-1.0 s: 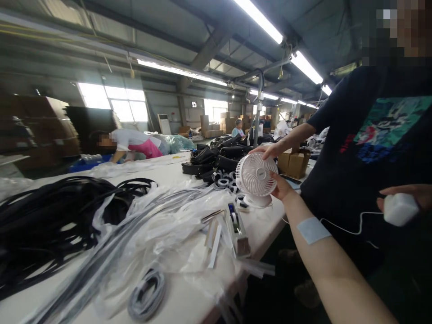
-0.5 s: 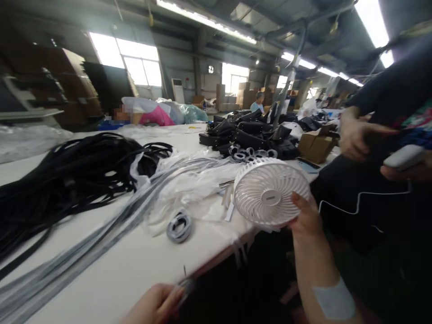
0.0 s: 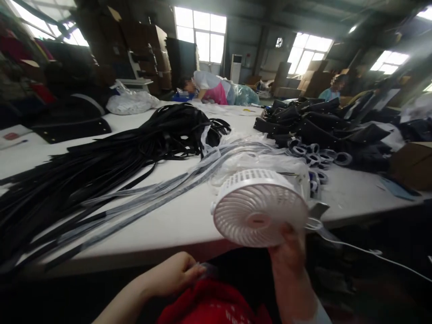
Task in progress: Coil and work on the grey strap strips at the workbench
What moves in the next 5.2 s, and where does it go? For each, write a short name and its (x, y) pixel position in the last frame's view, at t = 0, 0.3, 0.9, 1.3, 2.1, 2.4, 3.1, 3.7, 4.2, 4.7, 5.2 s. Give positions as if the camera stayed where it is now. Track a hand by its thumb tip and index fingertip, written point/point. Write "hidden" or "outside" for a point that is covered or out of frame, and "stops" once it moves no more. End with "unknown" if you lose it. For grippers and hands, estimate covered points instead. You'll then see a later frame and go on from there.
small white desk fan: (259, 212) (215, 187) (211, 187) (208, 186) (208, 186) (207, 187) stops
grey strap coil: (208, 271) (187, 280) (188, 275) (186, 264) (198, 270) (199, 276) (197, 283) (198, 266) (229, 250) (246, 261) (240, 251)
left hand: (210, 266)/(190, 287) (190, 276)/(175, 304) (194, 271)/(181, 299) (191, 257)/(175, 281) (204, 265)/(188, 285) (205, 269)/(191, 293) (205, 280)/(190, 305) (201, 254)/(193, 285) (233, 225)/(238, 229) (248, 257)/(238, 281) (239, 223)/(246, 247)
right hand: (282, 224)/(281, 204) (224, 190)/(228, 178) (215, 194)/(219, 182) (216, 183)/(225, 164) (210, 166)/(210, 167) unknown

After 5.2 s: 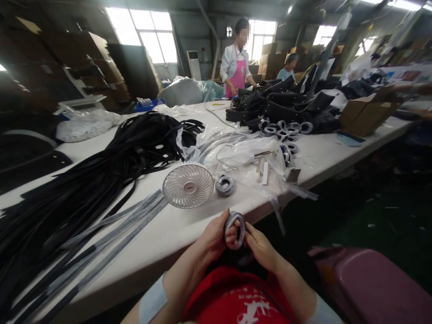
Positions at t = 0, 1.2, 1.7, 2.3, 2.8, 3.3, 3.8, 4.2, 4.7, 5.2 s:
grey strap coil: (235, 230) (237, 231) (235, 234) (242, 249) (239, 243) (243, 246) (238, 256) (232, 244) (235, 273) (226, 261)
left hand: (228, 207)/(238, 225) (237, 208)/(242, 229) (223, 220)/(231, 235) (248, 232)/(246, 230) (238, 221)/(238, 225) (247, 226)/(241, 228) (247, 245)/(244, 239) (238, 223)/(237, 227) (236, 252)/(234, 265) (225, 245)/(224, 258)
right hand: (242, 232)/(234, 226) (247, 218)/(238, 228) unknown

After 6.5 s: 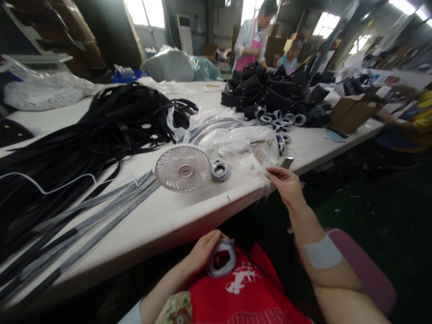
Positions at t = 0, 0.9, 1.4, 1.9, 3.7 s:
grey strap coil: (221, 258) (227, 261) (228, 257) (230, 253) (225, 241)
white paper label strip: (267, 175) (231, 241) (233, 228) (230, 238) (227, 239)
left hand: (222, 231)/(228, 243) (229, 239)/(234, 245) (231, 240)/(225, 236) (228, 240)/(228, 241) (231, 251)/(227, 246)
right hand: (266, 175)/(266, 171) (234, 245)/(229, 241) (228, 235)/(227, 240) unknown

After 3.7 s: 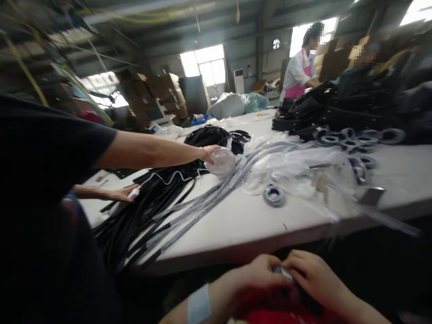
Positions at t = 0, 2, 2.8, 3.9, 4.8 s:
grey strap coil: (283, 274) (290, 242) (301, 253) (295, 244) (310, 254)
white paper label strip: (286, 274) (287, 241) (300, 251) (295, 242) (308, 253)
left hand: (293, 290)/(286, 283) (296, 247)/(289, 242) (307, 256)/(299, 253) (297, 250)/(298, 237) (314, 254)/(316, 244)

